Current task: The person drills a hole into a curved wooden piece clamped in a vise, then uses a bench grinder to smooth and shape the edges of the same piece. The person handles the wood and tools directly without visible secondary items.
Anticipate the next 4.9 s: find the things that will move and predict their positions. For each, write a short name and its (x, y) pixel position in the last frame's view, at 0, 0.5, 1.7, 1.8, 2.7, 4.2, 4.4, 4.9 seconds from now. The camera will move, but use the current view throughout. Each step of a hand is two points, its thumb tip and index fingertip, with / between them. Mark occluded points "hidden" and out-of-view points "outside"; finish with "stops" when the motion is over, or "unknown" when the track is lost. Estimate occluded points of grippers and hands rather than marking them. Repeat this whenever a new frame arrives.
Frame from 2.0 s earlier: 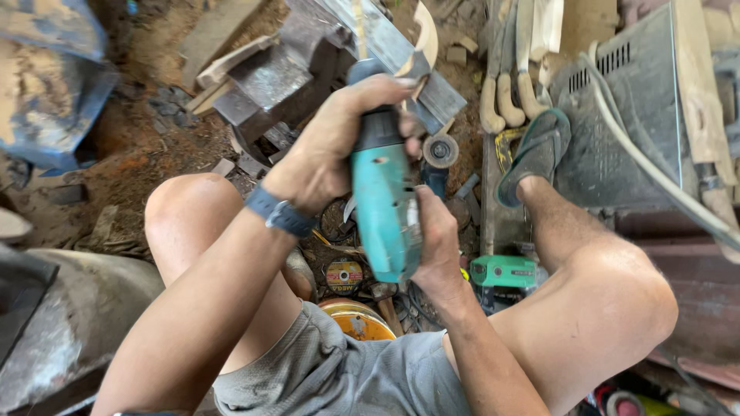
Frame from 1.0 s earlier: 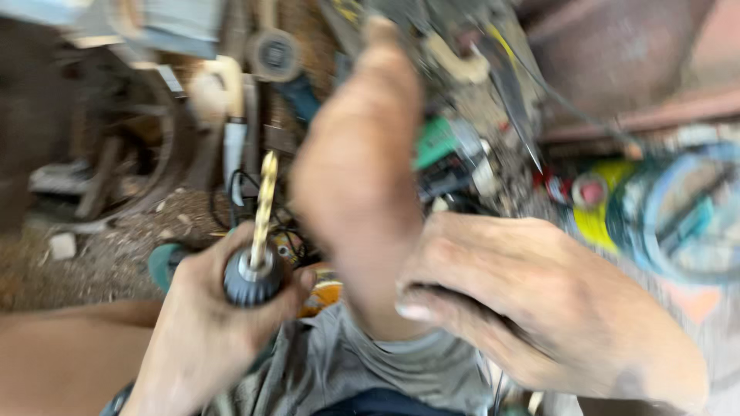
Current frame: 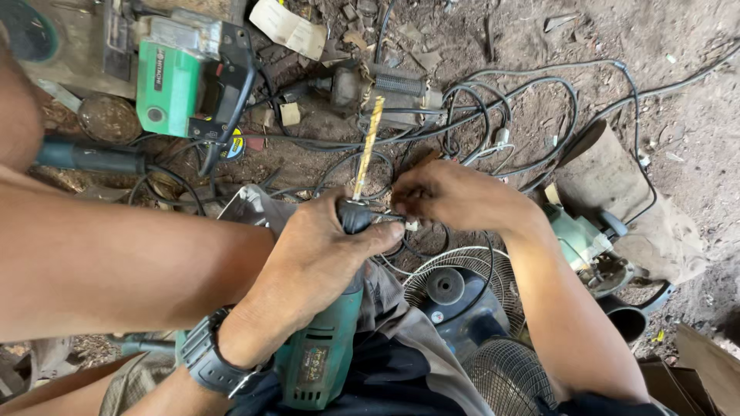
teal electric drill: (324, 324) (326, 305) (333, 305) (332, 305) (338, 302) (341, 304) (342, 306) (338, 309)
large gold drill bit: (369, 147) (349, 137) (352, 142) (348, 141) (359, 141) (366, 142) (361, 142) (358, 144)
black power cord with plug: (407, 215) (434, 195) (421, 198) (421, 198) (421, 198) hidden hidden hidden
left hand: (395, 234)/(375, 224) (383, 209)/(380, 204) (385, 206)/(368, 202) (385, 203)/(373, 200) (392, 205)/(373, 201) (397, 208)/(376, 197) (394, 207)/(381, 199) (391, 206)/(374, 199)
right hand: (406, 209)/(397, 208) (454, 209)/(445, 208) (486, 169)/(481, 169) (494, 167)/(486, 155) (475, 178)/(475, 183) (442, 215)/(435, 197) (439, 210)/(435, 196) (448, 212)/(443, 198)

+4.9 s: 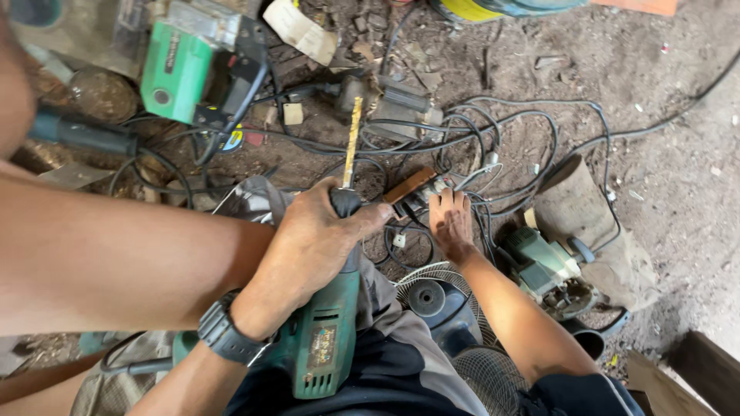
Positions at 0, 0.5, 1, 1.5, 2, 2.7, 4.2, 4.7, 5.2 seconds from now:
teal electric drill: (327, 314) (329, 322) (323, 325) (336, 334) (336, 328) hidden outside outside outside
large gold drill bit: (351, 142) (359, 150) (355, 150) (391, 173) (385, 172) hidden hidden hidden outside
brown power socket block: (414, 192) (394, 213) (394, 213) (408, 200) (400, 199) (319, 308) hidden hidden hidden
black power cord with plug: hidden hidden (413, 241) (420, 214) (416, 213) hidden hidden hidden hidden
left hand: (385, 209)/(367, 199) (388, 222)/(368, 208) (391, 215)/(376, 199) (407, 245)/(396, 229) (408, 238)/(396, 225) unknown
right hand: (438, 209)/(433, 195) (478, 180)/(486, 166) (409, 262)/(395, 249) (407, 200)/(415, 209) (410, 209)/(410, 209) (314, 192)/(315, 164) outside outside outside

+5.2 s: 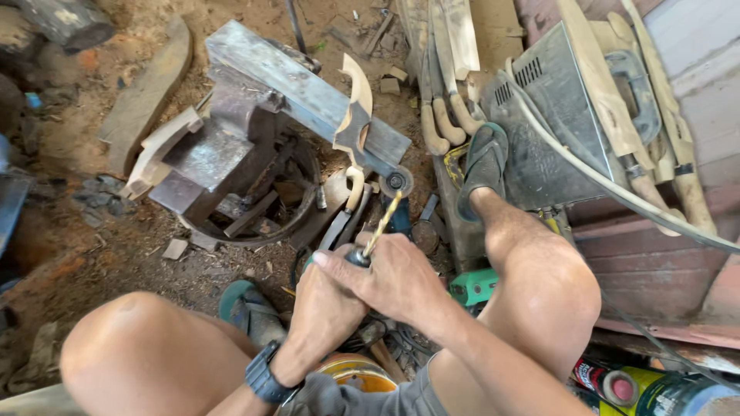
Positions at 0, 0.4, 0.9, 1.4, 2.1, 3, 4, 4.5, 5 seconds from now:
teal electric drill: (345, 289) (353, 286) (354, 369) (361, 303) (368, 320) (382, 293) (334, 251) (320, 249) (326, 247)
large gold drill bit: (383, 223) (387, 243) (405, 273) (393, 228) (375, 236) (381, 215) (488, 208) stops
left hand: (369, 279)/(362, 267) (372, 302)/(378, 295) (398, 345)/(396, 338) (387, 292)/(386, 281) (381, 336)/(389, 302) (391, 304)/(391, 258) (360, 259)/(348, 246) (348, 263)/(334, 251) (354, 260)/(342, 248)
right hand: (319, 262)/(361, 270) (338, 273)/(375, 282) (349, 307)/(386, 313) (344, 262)/(379, 269) (382, 316)/(373, 271) (415, 269)/(399, 238) (474, 241)/(480, 238) (483, 236)/(502, 225) (478, 228)/(489, 214)

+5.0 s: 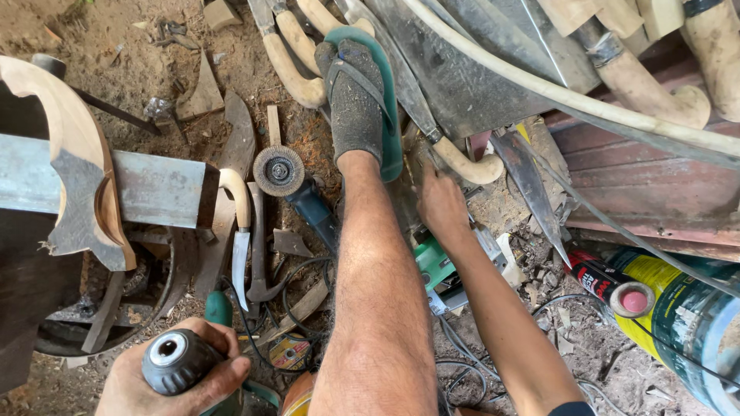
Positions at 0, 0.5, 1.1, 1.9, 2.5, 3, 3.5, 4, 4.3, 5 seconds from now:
teal electric drill: (194, 376) (189, 380) (186, 383) outside outside outside outside outside outside outside
left hand: (244, 364)/(225, 352) (237, 382)/(218, 365) (242, 373)/(222, 361) outside outside unknown
right hand: (421, 189)/(430, 165) (428, 196)/(432, 189) (418, 196)/(438, 174) outside outside outside outside outside outside outside

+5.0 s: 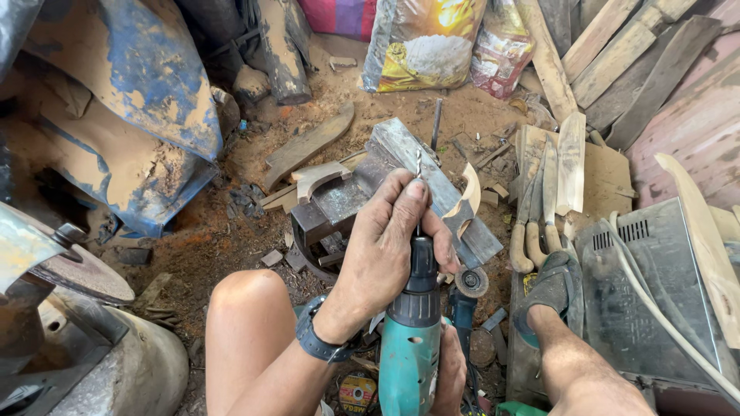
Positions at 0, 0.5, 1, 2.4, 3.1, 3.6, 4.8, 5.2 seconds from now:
teal electric drill: (412, 341) (415, 344) (435, 318) (426, 325) (423, 325) (426, 319) (442, 407) (411, 378)
thin silver drill bit: (419, 191) (431, 192) (454, 168) (440, 184) (441, 184) (442, 184) hidden hidden
left hand: (416, 185)/(427, 205) (433, 194)/(446, 210) (450, 168)/(457, 183) (443, 180)/(456, 190) (446, 184)/(451, 191) (425, 177)/(455, 202) (492, 399)/(500, 402) (478, 366)/(452, 351)
right hand: (398, 347)/(447, 311) (393, 354)/(448, 313) (425, 339)/(453, 303) (405, 339)/(452, 304) (405, 341)/(451, 302) (408, 336)/(452, 304) (478, 340)/(487, 333) (473, 330)/(477, 321)

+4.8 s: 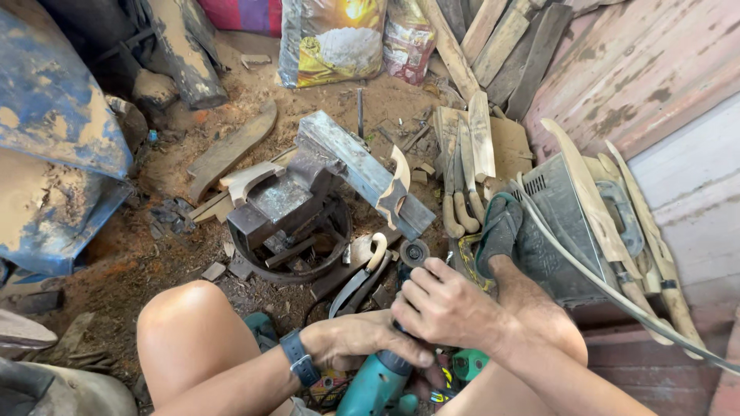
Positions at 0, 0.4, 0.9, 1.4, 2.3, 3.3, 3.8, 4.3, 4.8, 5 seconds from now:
teal electric drill: (382, 379) (357, 361) (377, 268) (371, 288) (378, 281) (426, 274) (403, 287) (400, 287) (400, 284) (406, 288)
thin silver drill bit: hidden hidden (351, 176) (385, 182) (383, 184) (395, 193) (374, 205) stops
left hand: (424, 360)/(432, 361) (418, 335)/(394, 327) (381, 196)/(387, 213) (401, 248)/(401, 243) (407, 228)/(399, 231) (357, 194)/(364, 197) (355, 186)/(362, 188) (345, 180)/(359, 191) (364, 194)/(367, 192) (361, 190)/(366, 192)
right hand: (407, 309)/(414, 301) (408, 303)/(410, 293) (379, 338)/(391, 260) (418, 307)/(405, 262) (411, 315)/(426, 238) (415, 300)/(435, 271) (396, 315)/(421, 271) (395, 315)/(417, 270) (398, 309)/(415, 269) (399, 314)/(418, 276)

